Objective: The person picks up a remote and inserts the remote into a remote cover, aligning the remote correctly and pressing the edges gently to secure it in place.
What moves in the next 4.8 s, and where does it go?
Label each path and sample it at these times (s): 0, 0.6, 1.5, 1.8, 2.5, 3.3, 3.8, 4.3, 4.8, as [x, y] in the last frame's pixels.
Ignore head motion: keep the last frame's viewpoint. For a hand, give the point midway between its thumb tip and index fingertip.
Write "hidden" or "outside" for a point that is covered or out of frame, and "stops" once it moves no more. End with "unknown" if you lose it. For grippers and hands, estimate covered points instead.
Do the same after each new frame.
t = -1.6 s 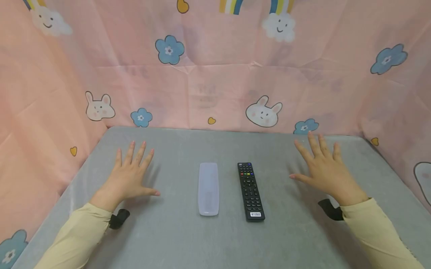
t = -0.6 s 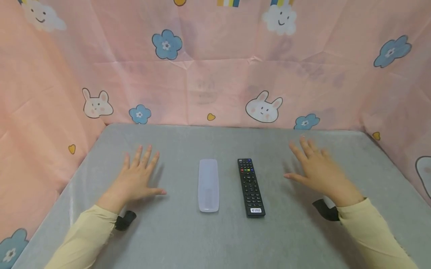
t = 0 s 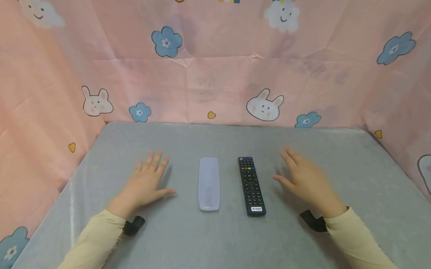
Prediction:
black remote control: [251, 185] [251, 185] [251, 186] [250, 186] [252, 180] [249, 176] stops
left hand: [178, 174] [197, 179] [252, 199] [251, 199] [253, 192] [252, 189] [255, 187] stops
right hand: [283, 164] [261, 182] [263, 187] [262, 190] [261, 190] [261, 182] [258, 186] [258, 185] [261, 181]

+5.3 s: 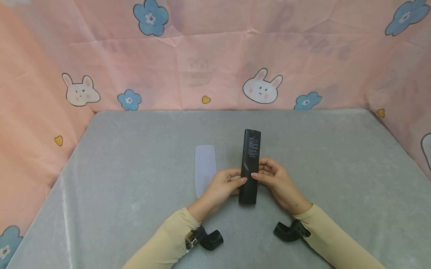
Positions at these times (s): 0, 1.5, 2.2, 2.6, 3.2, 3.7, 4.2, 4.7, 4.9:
translucent silicone remote cover: [206, 171] [206, 171] [206, 171] [207, 173] [207, 172] [223, 177] [225, 177] [220, 177] [219, 173]
left hand: [255, 176] [229, 164] [200, 163] [205, 167] [213, 163] [219, 170] [223, 176] [221, 169] [220, 167]

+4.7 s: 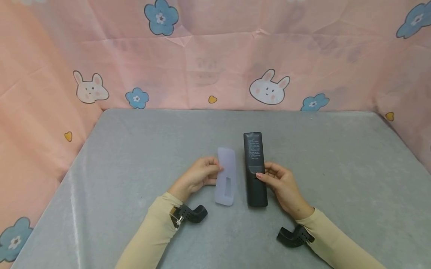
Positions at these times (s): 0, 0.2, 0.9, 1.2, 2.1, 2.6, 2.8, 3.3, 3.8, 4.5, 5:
black remote control: [255, 169] [255, 169] [254, 171] [254, 171] [252, 175] [251, 183] [250, 184] [250, 184] [249, 184] [249, 187] [250, 189]
translucent silicone remote cover: [226, 176] [224, 173] [217, 155] [215, 154] [217, 156] [217, 157] [214, 154] [213, 152] [212, 151] [213, 151] [216, 154]
left hand: [226, 168] [225, 167] [219, 151] [219, 149] [224, 152] [223, 151] [222, 149] [221, 147] [221, 146] [223, 147] [225, 150]
right hand: [262, 170] [262, 170] [260, 172] [260, 172] [260, 176] [258, 181] [256, 182] [254, 182] [253, 182] [251, 185] [251, 188]

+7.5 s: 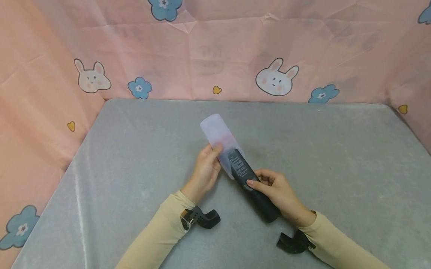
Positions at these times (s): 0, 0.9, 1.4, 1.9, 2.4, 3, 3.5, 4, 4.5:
black remote control: [250, 184] [252, 181] [244, 174] [243, 174] [244, 174] [243, 172] [239, 166] stops
translucent silicone remote cover: [223, 146] [229, 143] [220, 137] [223, 140] [226, 141] [231, 145] [224, 141] [229, 144] [229, 145]
left hand: [231, 142] [240, 148] [232, 141] [235, 143] [237, 144] [242, 149] [236, 144] [239, 146] [240, 147]

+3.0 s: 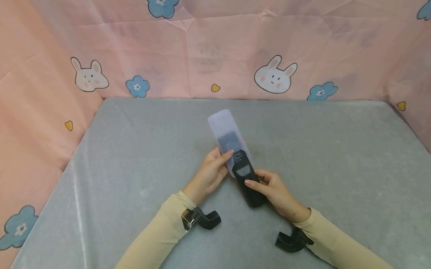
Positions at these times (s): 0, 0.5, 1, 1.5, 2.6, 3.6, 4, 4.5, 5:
black remote control: [242, 170] [238, 164] [240, 167] [239, 166] [234, 159] stops
translucent silicone remote cover: [230, 143] [223, 139] [227, 142] [228, 143] [221, 140] [223, 141] [225, 142] stops
left hand: [241, 147] [235, 142] [238, 144] [239, 145] [233, 142] [235, 144] [236, 145] stops

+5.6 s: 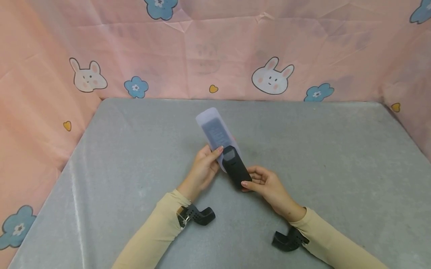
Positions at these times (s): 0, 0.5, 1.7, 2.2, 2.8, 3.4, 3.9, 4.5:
left hand: [230, 143] [231, 143] [235, 146] [230, 142] [232, 143] [234, 144] [236, 146] [238, 147]

